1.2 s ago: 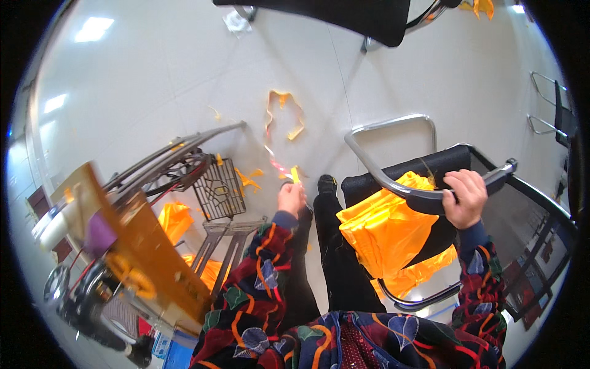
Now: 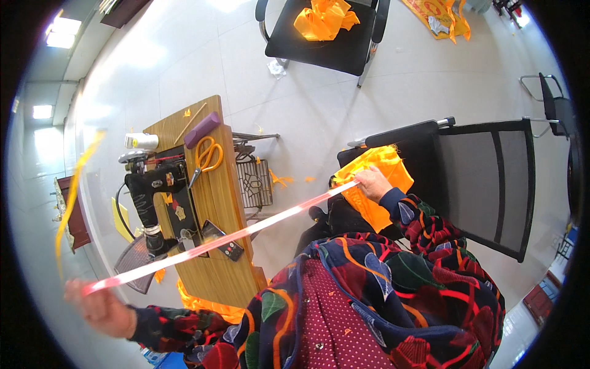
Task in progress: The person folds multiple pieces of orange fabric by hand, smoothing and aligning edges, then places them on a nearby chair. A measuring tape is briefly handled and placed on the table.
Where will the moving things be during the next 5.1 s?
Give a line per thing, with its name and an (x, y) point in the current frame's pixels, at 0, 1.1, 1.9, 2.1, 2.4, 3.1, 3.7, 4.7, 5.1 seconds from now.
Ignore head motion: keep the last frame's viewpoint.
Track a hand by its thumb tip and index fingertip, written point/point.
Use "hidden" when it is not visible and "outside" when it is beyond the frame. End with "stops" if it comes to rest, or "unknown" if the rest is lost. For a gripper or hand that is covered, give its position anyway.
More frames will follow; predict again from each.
yellow and pink measuring tape: (184, 256) (209, 263) (196, 270) (183, 277) (161, 313) (144, 320) (148, 342) (149, 337) (153, 352)
left hand: (72, 299)/(69, 288) (179, 298)/(179, 282) (152, 332)/(139, 310) (133, 338)/(127, 319) (113, 362)/(106, 352) (104, 365)/(97, 355) (122, 362)/(119, 356) outside/(110, 363) outside/(111, 366)
right hand: (357, 185)/(357, 181) (316, 206)/(321, 204) (343, 183)/(345, 183) (337, 183)/(336, 183) (356, 179)/(353, 178) (395, 158)/(394, 161) (420, 118)/(418, 123) (339, 145)/(322, 123) (285, 160)/(279, 146)

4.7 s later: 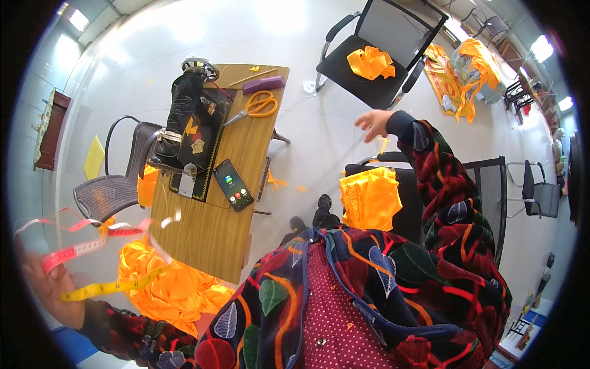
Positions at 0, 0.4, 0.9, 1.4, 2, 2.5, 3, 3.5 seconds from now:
yellow and pink measuring tape: (97, 247) (102, 256) (86, 254) (95, 246) (84, 239) (92, 225) (125, 226) (123, 263)
right hand: (372, 137)/(363, 120) (340, 124)/(336, 115) (245, 184)/(238, 162) (274, 173)/(272, 178) (372, 136)/(371, 134) (289, 165)/(280, 156) (250, 203)/(253, 201) (329, 176)/(332, 175)

